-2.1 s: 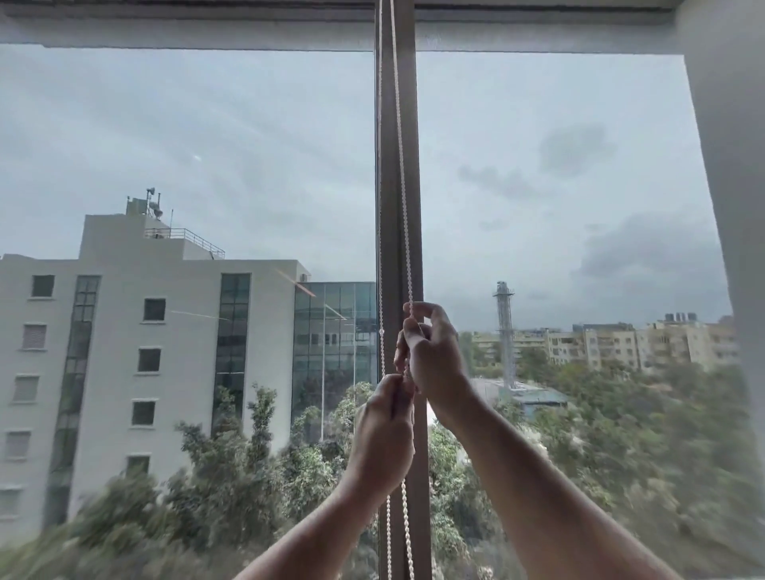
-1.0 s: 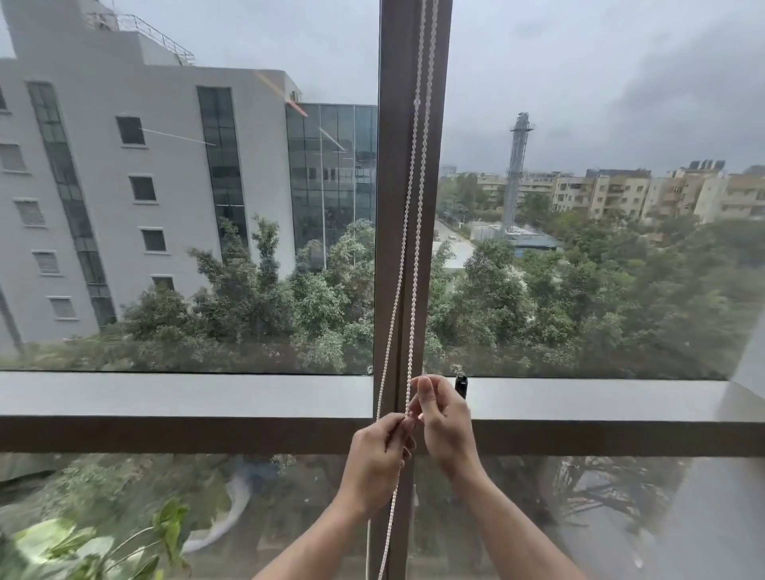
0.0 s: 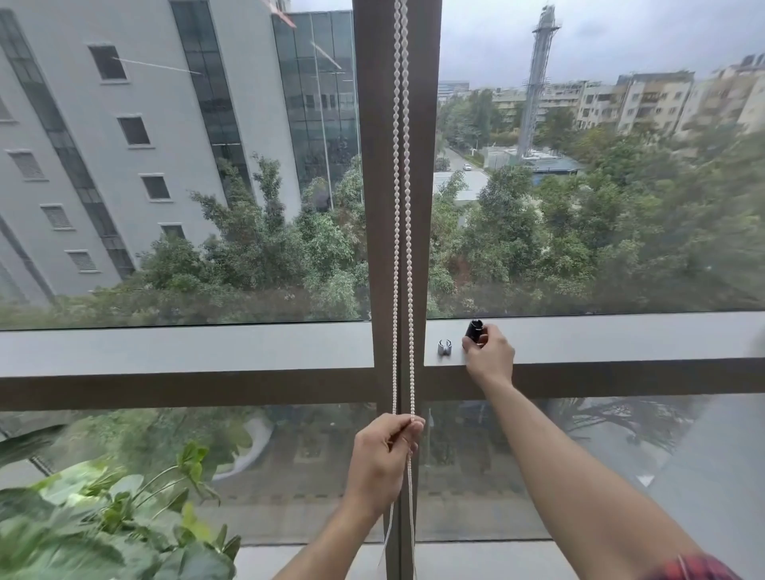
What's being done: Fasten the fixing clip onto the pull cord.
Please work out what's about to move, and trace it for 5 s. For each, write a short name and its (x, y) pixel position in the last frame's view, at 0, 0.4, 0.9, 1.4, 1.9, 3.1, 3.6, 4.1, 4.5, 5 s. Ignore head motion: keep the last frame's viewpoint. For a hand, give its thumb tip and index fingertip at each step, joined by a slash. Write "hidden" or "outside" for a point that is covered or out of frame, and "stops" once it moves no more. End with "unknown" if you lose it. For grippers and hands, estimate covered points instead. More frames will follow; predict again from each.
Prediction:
white beaded pull cord: (411, 401) (420, 413) (412, 402) (409, 404) (408, 411) (389, 388) (392, 390) (402, 389) (396, 384) (385, 385)
black cylindrical cord weight: (476, 331) (460, 364) (420, 425) (406, 467) (399, 492) (384, 460) (385, 450) (383, 450) (377, 455) (367, 469)
small silver fixing clip: (445, 348) (445, 348) (445, 348) (445, 348) (445, 348) (445, 348) (444, 350) (433, 360) (420, 380) (404, 412)
left hand: (419, 421)/(428, 422) (430, 431)/(414, 428) (426, 442)/(423, 415) (427, 441)/(419, 405) (427, 458)/(415, 415) (418, 437)/(407, 401) (417, 444)/(408, 406) (420, 439)/(410, 402) (418, 433)/(407, 397) (413, 435)/(406, 398)
right hand: (467, 340)/(474, 337) (448, 367)/(453, 360) (419, 427)/(419, 406) (410, 434)/(407, 418) (405, 448)/(407, 427) (435, 353)/(452, 334) (437, 353)/(446, 346) (424, 362)/(438, 359) (414, 394)/(415, 380) (417, 412)/(392, 386)

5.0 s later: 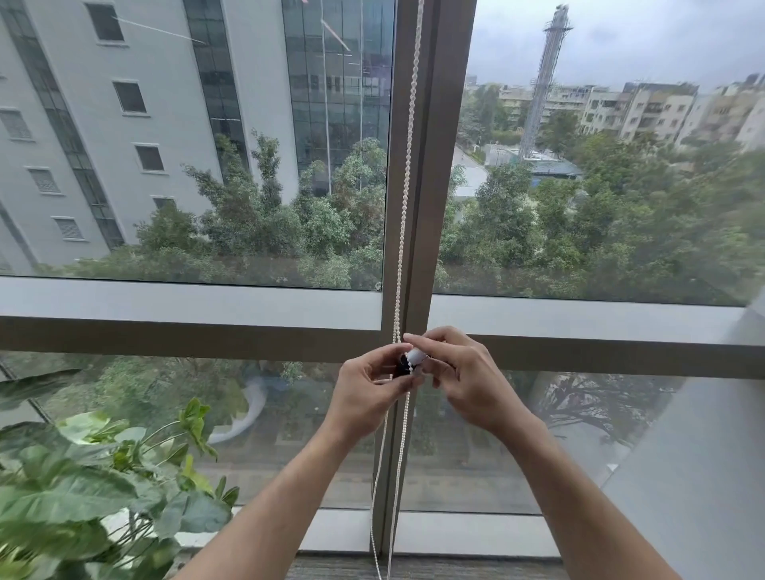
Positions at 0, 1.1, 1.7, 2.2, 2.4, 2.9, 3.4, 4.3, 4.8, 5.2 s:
white beaded pull cord: (398, 335) (400, 345) (412, 351) (413, 367) (412, 368) (399, 390) (387, 413) (384, 477) (377, 519) (376, 538)
black cylindrical cord weight: (402, 367) (402, 397) (410, 412) (414, 437) (413, 435) (409, 467) (418, 514) (417, 530) (407, 554) outside
small silver fixing clip: (415, 356) (409, 390) (414, 404) (417, 423) (405, 433) (395, 461) (393, 506) (398, 546) (394, 564) outside
left hand: (421, 378)/(416, 347) (421, 394)/(422, 369) (419, 409)/(421, 379) (419, 431)/(423, 396) (416, 434)/(421, 390) (401, 408)/(392, 402) (393, 439)/(391, 432) (393, 487)/(394, 488) (386, 529)/(384, 527) (386, 553)/(385, 546)
right hand: (426, 359)/(405, 335) (415, 373)/(404, 369) (413, 377)/(415, 352) (420, 403)/(391, 406) (415, 416)/(400, 400) (405, 445)/(398, 430) (401, 505)/(395, 487) outside/(390, 578) outside outside

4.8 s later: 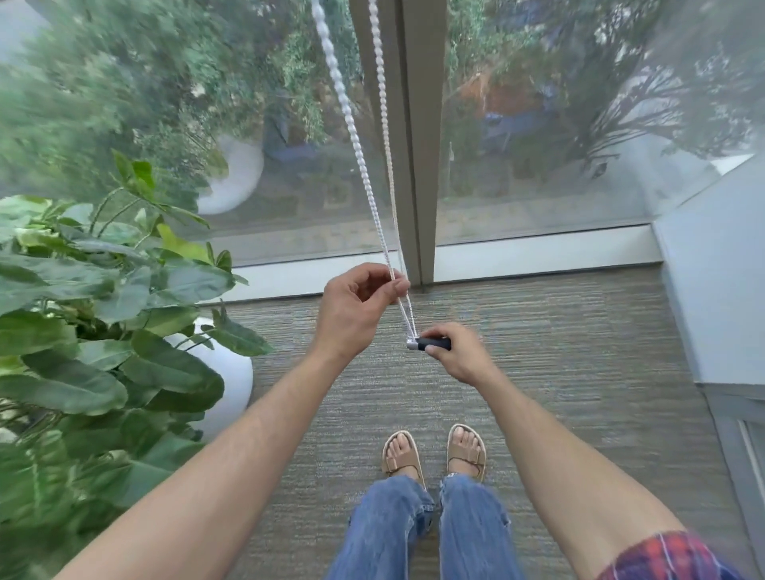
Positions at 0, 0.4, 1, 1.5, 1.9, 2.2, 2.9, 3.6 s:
white beaded pull cord: (391, 269) (399, 287) (406, 304) (419, 318) (420, 288) (411, 223) hidden hidden
black cylindrical cord weight: (434, 343) (435, 345) (432, 359) (423, 347) (423, 347) (423, 347) (423, 347) hidden
small silver fixing clip: (412, 343) (424, 344) (427, 356) (423, 343) (423, 343) (423, 343) (423, 343) hidden
left hand: (407, 280)/(404, 277) (414, 301)/(412, 294) (415, 318)/(417, 311) (432, 331)/(430, 326) (431, 308)/(434, 305) (431, 242)/(435, 236) unknown
right hand: (426, 350)/(424, 340) (431, 350)/(428, 344) (429, 355)/(428, 344) (418, 349)/(421, 324) (408, 303)/(398, 296) (401, 270)/(391, 252) outside unknown

